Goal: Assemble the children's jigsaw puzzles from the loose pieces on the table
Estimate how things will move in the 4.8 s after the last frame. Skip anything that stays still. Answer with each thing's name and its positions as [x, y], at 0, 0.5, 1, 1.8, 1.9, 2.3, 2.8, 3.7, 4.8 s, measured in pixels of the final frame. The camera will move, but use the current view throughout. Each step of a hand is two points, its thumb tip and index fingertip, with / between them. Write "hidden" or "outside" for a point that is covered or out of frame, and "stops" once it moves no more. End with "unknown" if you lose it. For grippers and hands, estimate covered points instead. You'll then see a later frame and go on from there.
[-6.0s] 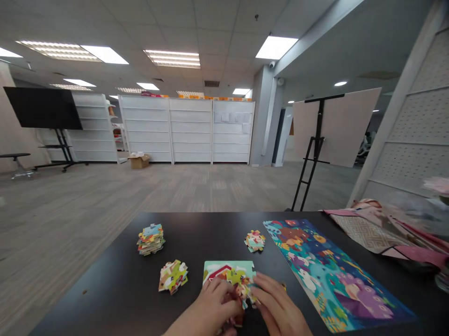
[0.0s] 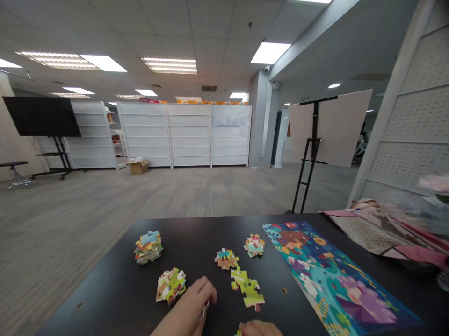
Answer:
yellow-green house puzzle pieces: [242, 282] [240, 276] [239, 285] [240, 293] [239, 293] [236, 286] [226, 296] [230, 298] [210, 262]
left hand: [204, 311]/[214, 311] [231, 261]/[240, 261] [230, 281]/[238, 263] [217, 285]/[235, 261] [217, 283]/[233, 263] [225, 287]/[232, 261] [229, 325]/[230, 276] [222, 311]/[217, 265] unknown

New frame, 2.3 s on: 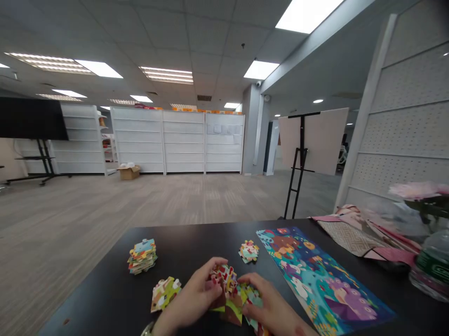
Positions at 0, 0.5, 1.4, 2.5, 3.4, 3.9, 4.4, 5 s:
yellow-green house puzzle pieces: [232, 291] [221, 302] [225, 305] [205, 269] [205, 269] [208, 267] stops
small pile of lime-green puzzle pieces: [166, 293] [166, 293] [166, 293] hidden [209, 258] [210, 258] [209, 259] hidden
small pile of mint and pink puzzle pieces: [248, 251] [248, 251] [248, 251] [242, 251] [242, 261] [241, 268] [236, 267] [207, 256]
left hand: [221, 292]/[227, 266] [225, 330]/[225, 282] [218, 317]/[212, 271] unknown
right hand: [247, 314]/[237, 288] [242, 322]/[225, 285] [218, 312]/[214, 279] [245, 265]/[241, 243] [244, 259]/[239, 247] [244, 277]/[234, 251] [239, 275]/[227, 255] [205, 255]/[204, 252]

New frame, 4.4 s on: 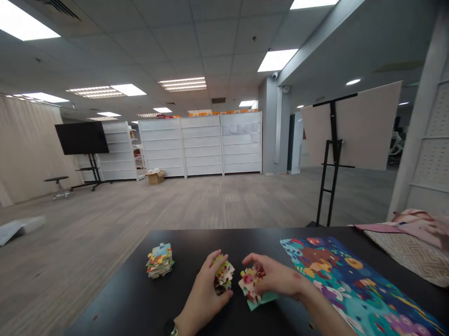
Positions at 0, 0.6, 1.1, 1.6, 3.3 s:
yellow-green house puzzle pieces: [224, 279] [225, 278] [224, 294] [248, 302] [209, 249]
small pile of mint and pink puzzle pieces: [255, 285] [218, 268] hidden hidden hidden
left hand: [225, 294]/[229, 256] [217, 263]/[205, 249] [219, 328]/[218, 269] [222, 301]/[222, 267] [206, 262]/[208, 237]
right hand: [259, 294]/[245, 268] [220, 266]/[220, 262] [223, 325]/[221, 272] [241, 322]/[241, 271] unknown

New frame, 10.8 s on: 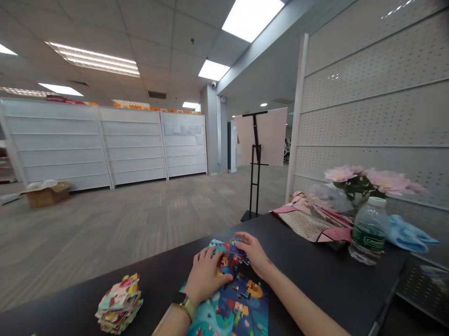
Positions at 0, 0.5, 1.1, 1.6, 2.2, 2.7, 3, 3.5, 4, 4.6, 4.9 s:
large blue animal jigsaw puzzle: [232, 294] [229, 301] [227, 300] [225, 303] [229, 298] [218, 302] [216, 301] [211, 306] [212, 308] [207, 316] [202, 315]
left hand: [231, 276]/[225, 252] [227, 279]/[218, 242] [223, 265]/[223, 232] [230, 265]/[230, 252] [230, 269]/[233, 252] [227, 280]/[232, 258] [220, 273]/[224, 252] [214, 271]/[220, 243] [220, 295]/[219, 252] [210, 303]/[211, 264] [214, 270]/[212, 262]
right hand: [236, 242]/[232, 236] [225, 262]/[224, 243] [225, 255]/[223, 243] [253, 237]/[254, 232] [249, 242]/[239, 233] [234, 273]/[224, 256] [237, 266]/[228, 251] [235, 256]/[230, 253] [236, 258]/[228, 250] [224, 255]/[229, 258] [227, 250]/[229, 252]

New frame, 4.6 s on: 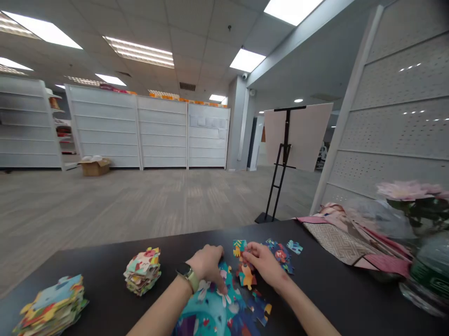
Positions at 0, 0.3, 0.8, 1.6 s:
large blue animal jigsaw puzzle: [217, 308] [213, 305] [215, 304] [218, 335]
left hand: [222, 296]/[225, 258] [228, 265]/[227, 257] [233, 265]/[232, 261] [246, 276]/[245, 266]
right hand: [241, 253]/[245, 257] [245, 249]/[246, 252] [269, 297]/[262, 287] outside/[258, 310]

